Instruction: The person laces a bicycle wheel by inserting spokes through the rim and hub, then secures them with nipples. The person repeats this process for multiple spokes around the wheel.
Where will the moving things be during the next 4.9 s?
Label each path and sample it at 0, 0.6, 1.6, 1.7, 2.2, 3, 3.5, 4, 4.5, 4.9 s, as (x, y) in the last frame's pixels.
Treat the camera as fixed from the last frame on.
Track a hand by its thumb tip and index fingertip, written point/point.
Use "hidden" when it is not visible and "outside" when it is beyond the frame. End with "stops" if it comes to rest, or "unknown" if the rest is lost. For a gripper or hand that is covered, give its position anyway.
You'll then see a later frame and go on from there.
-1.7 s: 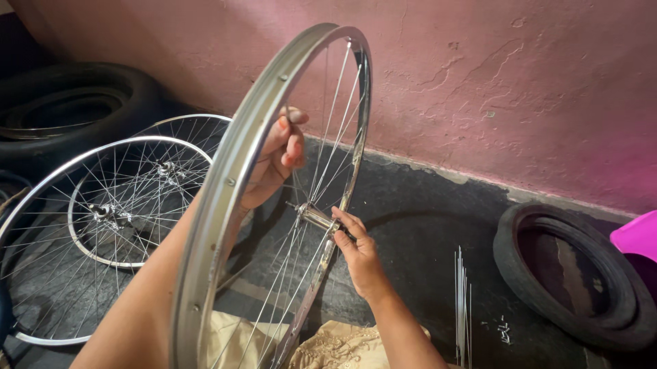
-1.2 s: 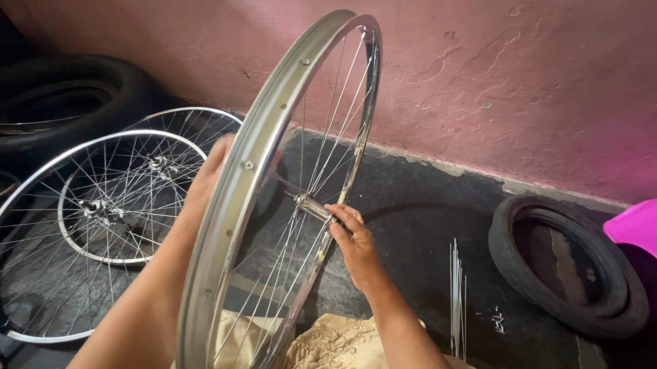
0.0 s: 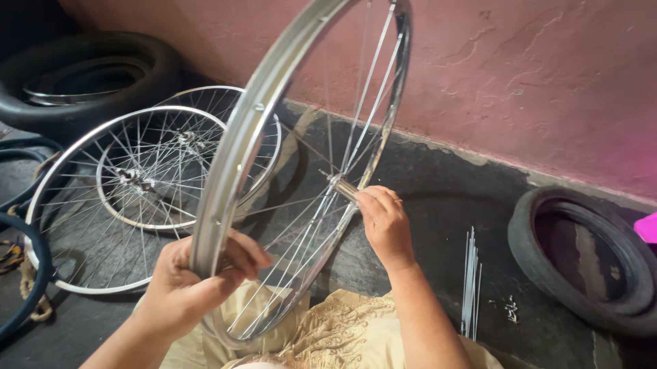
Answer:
partly laced bicycle wheel: (331, 182) (332, 175) (329, 167) (332, 171) (343, 197) (355, 207) (350, 210) (346, 213) (342, 211) (346, 208)
small metal spoke nipple: hidden hidden (465, 229) hidden hidden hidden (451, 363) (417, 318) (416, 323) (435, 340)
left hand: (229, 284)/(248, 271) (207, 251)/(209, 243) (258, 261)/(254, 248) (290, 254)/(304, 236) (361, 326)/(396, 300) (388, 337)/(397, 339) (399, 308)/(407, 312) (400, 305)/(411, 306) stops
right hand: (359, 202)/(357, 192) (488, 287)/(496, 285) (474, 227)/(475, 218) (429, 255)/(426, 251) outside/(349, 359) outside outside/(468, 367) (419, 338)/(418, 325) (411, 335)/(417, 332) (438, 343)/(452, 347)

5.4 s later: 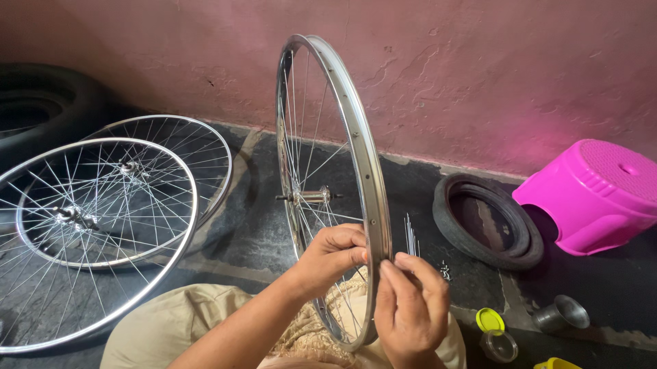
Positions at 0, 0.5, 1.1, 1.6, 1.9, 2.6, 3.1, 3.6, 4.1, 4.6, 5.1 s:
partly laced bicycle wheel: (316, 196) (315, 196) (316, 195) (314, 195) (314, 195) (315, 194) (317, 194) (317, 194) (318, 194) (314, 188) (282, 178)
left hand: (369, 256)/(375, 256) (368, 257)/(375, 257) (364, 262)/(371, 257) (370, 265)/(376, 266) (368, 264)/(373, 264) (361, 264)/(372, 256) (363, 267)/(370, 267) (363, 268)/(364, 263) (363, 257)/(375, 257) (320, 224)/(338, 204) (251, 251)/(247, 208)
right hand: (384, 269)/(388, 263) (381, 268)/(386, 260) (378, 281)/(376, 265) (383, 293)/(377, 268) (382, 297)/(378, 272) (368, 314)/(412, 284) (367, 317)/(409, 285) (350, 316)/(395, 288) (352, 314)/(391, 285) (323, 308)/(357, 262) (359, 226)/(360, 210)

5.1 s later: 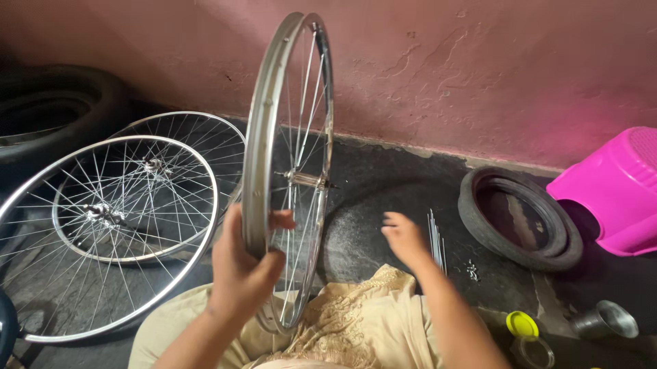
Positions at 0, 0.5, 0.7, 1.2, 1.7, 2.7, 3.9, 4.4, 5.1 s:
partly laced bicycle wheel: (302, 178) (315, 172) (322, 169) (322, 168) (312, 165) (306, 167) (320, 170) (329, 173) (320, 193)
thin metal spoke: hidden hidden hidden hidden (443, 205) (390, 206) (384, 208) (374, 203) (378, 201)
left hand: (271, 254)/(267, 210) (274, 264)/(246, 216) (273, 255)/(266, 203) (260, 253)/(257, 204) (241, 241)/(229, 190) (201, 239)/(189, 190) (217, 253)/(215, 200) (249, 277)/(238, 228) (248, 284)/(242, 262)
right hand: (381, 224)/(382, 208) (436, 281)/(457, 271) (429, 278)/(449, 270) (438, 279)/(440, 281) (438, 205)/(448, 192) (384, 198)/(379, 194) (384, 203)/(381, 201) (377, 198)/(373, 197) (383, 198)/(380, 197)

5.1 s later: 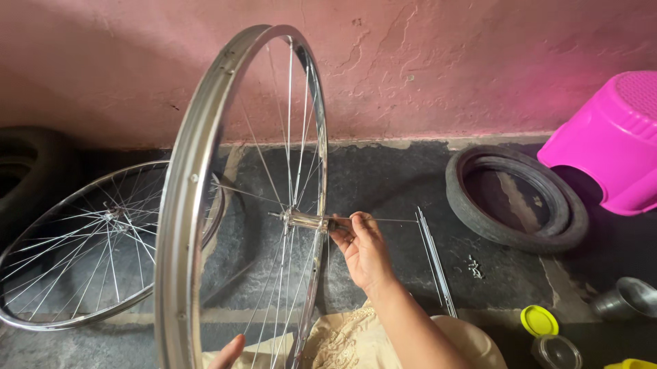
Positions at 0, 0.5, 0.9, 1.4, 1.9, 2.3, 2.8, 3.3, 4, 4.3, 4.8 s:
partly laced bicycle wheel: (293, 218) (297, 215) (293, 218) (293, 224) (286, 225) (270, 225) (271, 226) (271, 224) (259, 231) (260, 233) (269, 231)
thin metal spoke: (354, 218) (341, 219) (334, 221) (327, 226) (224, 226) (177, 189) (212, 172) (214, 166) hidden hidden hidden
left hand: (228, 343)/(219, 316) (203, 347)/(200, 321) (173, 342)/(167, 310) (261, 224)/(265, 216) (156, 244)/(156, 225) (149, 168)/(117, 166) (200, 147)/(198, 138) (146, 216)/(161, 201) outside/(219, 353) outside outside/(205, 365)
right hand: (357, 217)/(354, 216) (345, 223)/(341, 217) (338, 224)/(332, 220) (331, 230)/(326, 226) (325, 235)/(330, 221) (316, 241)/(313, 230) (315, 242)/(312, 231) (315, 240)/(312, 228) (297, 261)/(280, 253) (289, 266)/(278, 252) (298, 257)/(287, 248)

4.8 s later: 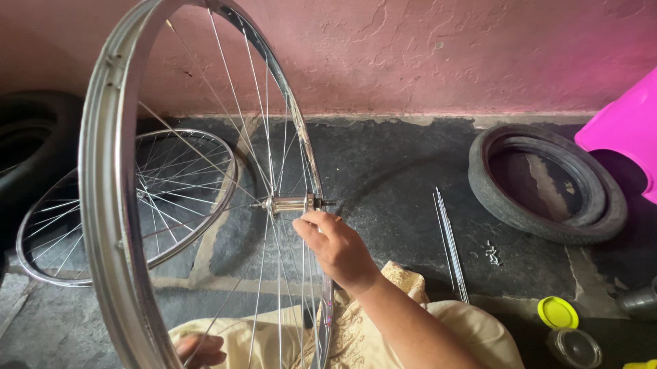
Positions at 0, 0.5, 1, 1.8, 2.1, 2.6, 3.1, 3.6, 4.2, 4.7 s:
partly laced bicycle wheel: (277, 204) (296, 201) (281, 190) (287, 189) (282, 187) (286, 186) (281, 185) (280, 176) (290, 182) (314, 172)
left hand: (179, 345)/(212, 330) (284, 357)/(293, 347) (210, 349)/(196, 301) (215, 329)/(235, 332) (192, 330)/(230, 324) (214, 334)/(233, 286) (203, 307)/(225, 263) (184, 266)/(207, 213) (283, 264)/(296, 229) (322, 217)/(312, 189)
right hand: (305, 233)/(295, 222) (316, 229)/(302, 213) (445, 194)/(448, 180) (498, 224)/(499, 235) (493, 224)/(497, 226) (428, 183)/(430, 172) (365, 195)/(360, 192) (364, 193)/(362, 189) (301, 338)/(299, 331) (281, 340)/(281, 327)

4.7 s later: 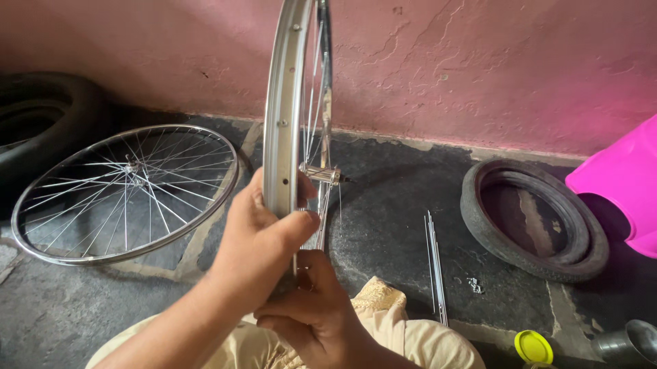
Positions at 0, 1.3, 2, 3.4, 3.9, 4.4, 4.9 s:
partly laced bicycle wheel: (310, 174) (304, 201) (312, 214) (313, 209) (303, 204) (314, 199) (310, 198)
small metal spoke nipple: hidden hidden (337, 254) hidden (319, 262) (328, 260) (326, 257)
left hand: (312, 216)/(306, 189) (319, 252)/(327, 258) (340, 241)/(350, 235) (337, 243)/(347, 235) (313, 253)/(335, 256) (313, 250)/(331, 249) (310, 259)/(321, 259)
right hand: (259, 329)/(260, 317) (314, 358)/(304, 344) (351, 267)/(352, 251) (340, 279)/(334, 266) (319, 317)/(310, 281) (344, 302)/(340, 269) (338, 316)/(345, 272)

